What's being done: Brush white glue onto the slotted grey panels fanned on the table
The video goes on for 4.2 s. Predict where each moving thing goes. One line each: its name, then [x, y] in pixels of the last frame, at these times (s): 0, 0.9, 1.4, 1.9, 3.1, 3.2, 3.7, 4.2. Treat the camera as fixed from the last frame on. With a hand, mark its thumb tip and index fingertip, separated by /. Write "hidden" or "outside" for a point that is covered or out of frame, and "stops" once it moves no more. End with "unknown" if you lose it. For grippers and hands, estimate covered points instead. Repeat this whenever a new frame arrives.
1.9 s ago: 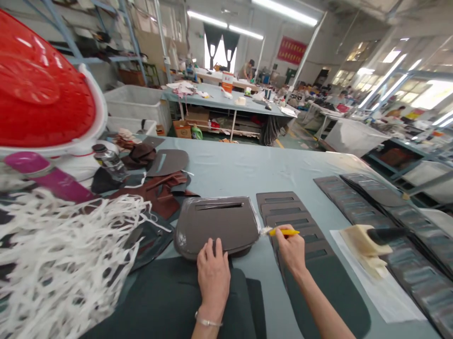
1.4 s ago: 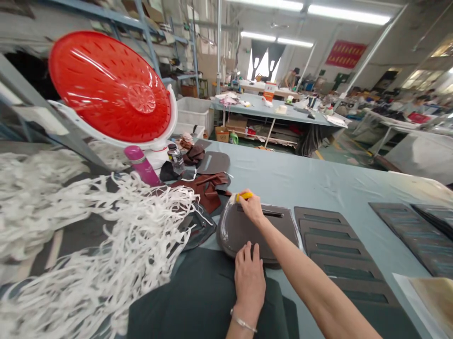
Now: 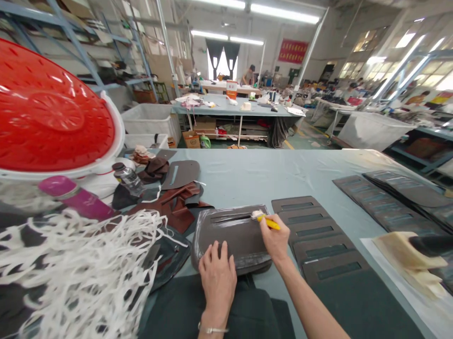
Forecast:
yellow-handled glue brush: [266, 220] [290, 227] [293, 232] [384, 278] [427, 306] [428, 305] [421, 302] [419, 300]
slotted grey panel: [234, 238] [239, 239] [272, 242] [359, 329] [386, 326] [388, 327] [389, 336] [391, 334]
left hand: [228, 257]/[226, 243] [259, 239]/[258, 233] [278, 242]/[268, 229] [330, 314]/[309, 288] [346, 336]/[333, 329] [346, 336]/[333, 330] [344, 335]/[331, 330] [346, 338]/[338, 331]
right hand: [264, 220]/[263, 221] [287, 230]/[283, 222] [287, 233]/[283, 235] [388, 289]/[387, 285] [413, 308]/[415, 302] [413, 308]/[415, 302] [413, 310]/[412, 302] [412, 309]/[409, 302]

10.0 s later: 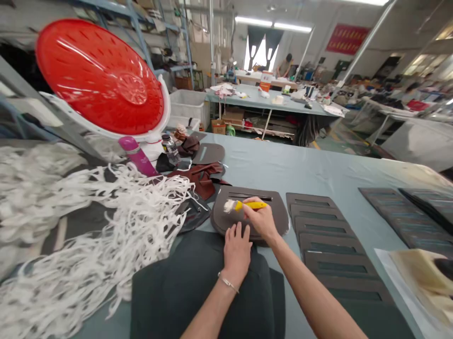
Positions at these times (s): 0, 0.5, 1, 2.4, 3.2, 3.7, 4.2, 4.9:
yellow-handled glue brush: [245, 205] [241, 183] [308, 233] [237, 192] [305, 214] [351, 254] [424, 318] outside
slotted grey panel: [249, 213] [249, 213] [249, 213] [249, 213] [243, 212] [270, 209] [330, 297] outside
left hand: [248, 242]/[248, 227] [245, 238]/[246, 224] [248, 236]/[249, 225] [238, 221]/[236, 213] [281, 209]/[275, 208] [286, 212]/[281, 202] [345, 287]/[338, 279] outside/[334, 338]
right hand: [246, 208]/[244, 205] [244, 183]/[243, 183] [311, 227]/[308, 231] [243, 192]/[241, 191] [298, 214]/[294, 210] unknown

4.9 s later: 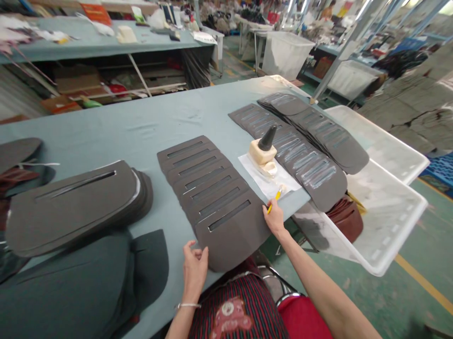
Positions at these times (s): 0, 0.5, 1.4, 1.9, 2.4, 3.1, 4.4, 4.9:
yellow-handled glue brush: [275, 200] [271, 196] [271, 197] [267, 196] [269, 195] [247, 204] [234, 215] [223, 207]
left hand: [206, 247]/[195, 241] [206, 248]/[201, 238] [205, 248]/[201, 238] [206, 248]/[201, 237] [208, 251]/[201, 240] [214, 259]/[206, 244] [214, 261]/[206, 245] [203, 244]/[204, 235]
right hand: [266, 207]/[267, 206] [263, 205]/[265, 203] [263, 206]/[264, 203] [262, 205]/[262, 202] [262, 203]/[263, 197] [247, 202]/[247, 203] [233, 215]/[232, 218] [224, 204]/[224, 207]

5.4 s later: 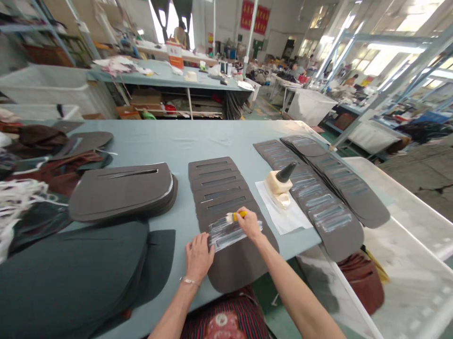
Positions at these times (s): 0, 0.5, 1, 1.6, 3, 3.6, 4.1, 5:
yellow-handled glue brush: [236, 216] [278, 203] [298, 199] [225, 222] [220, 227] [228, 224] [222, 218] [237, 195]
right hand: [238, 215]/[236, 216] [280, 203]/[278, 203] [298, 199]/[298, 200] [227, 222]/[225, 222] [223, 228]/[221, 227] [231, 224]/[230, 224] [225, 219]/[223, 219] [237, 196]/[236, 198]

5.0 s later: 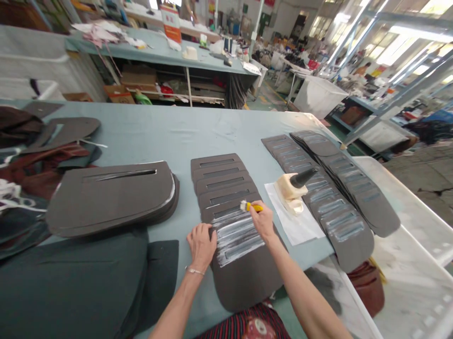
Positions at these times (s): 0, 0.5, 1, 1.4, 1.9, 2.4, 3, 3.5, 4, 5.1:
yellow-handled glue brush: [251, 206] [260, 203] [230, 212] [263, 201] [244, 201] [240, 191] [237, 194] [263, 196] [268, 202] [309, 214]
left hand: [213, 233]/[213, 228] [213, 231]/[212, 226] [211, 231]/[211, 226] [213, 230]/[211, 225] [211, 227]/[210, 224] [209, 217]/[210, 210] [208, 217]/[210, 209] [209, 218]/[211, 209] [212, 220]/[213, 212] [199, 218]/[196, 214]
right hand: [251, 208]/[249, 209] [263, 202]/[261, 202] [228, 214]/[225, 215] [260, 203]/[256, 204] [247, 200]/[246, 200] [242, 191]/[240, 191] [237, 195]/[236, 195] [263, 195]/[262, 196] [268, 202]/[266, 202] [308, 212]/[307, 212]

